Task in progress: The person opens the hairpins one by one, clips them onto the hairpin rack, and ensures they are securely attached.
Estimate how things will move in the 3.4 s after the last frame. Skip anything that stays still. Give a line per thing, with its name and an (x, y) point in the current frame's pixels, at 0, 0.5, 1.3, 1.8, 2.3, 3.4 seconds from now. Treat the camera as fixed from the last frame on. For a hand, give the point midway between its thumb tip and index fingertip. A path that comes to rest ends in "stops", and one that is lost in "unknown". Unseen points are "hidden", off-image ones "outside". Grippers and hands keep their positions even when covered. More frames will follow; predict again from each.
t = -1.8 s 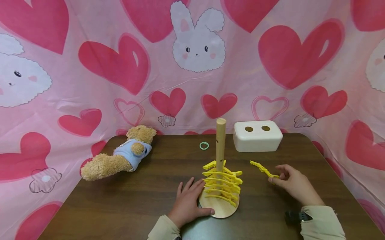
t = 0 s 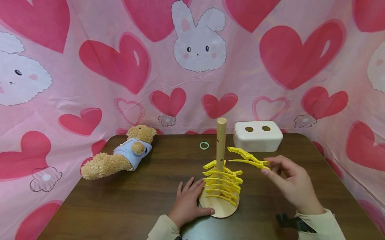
yellow hair clip: (250, 159) (239, 165) (230, 164) (228, 166) stops
right hand: (264, 167) (254, 173) (244, 171) (240, 171) (237, 169) (238, 173)

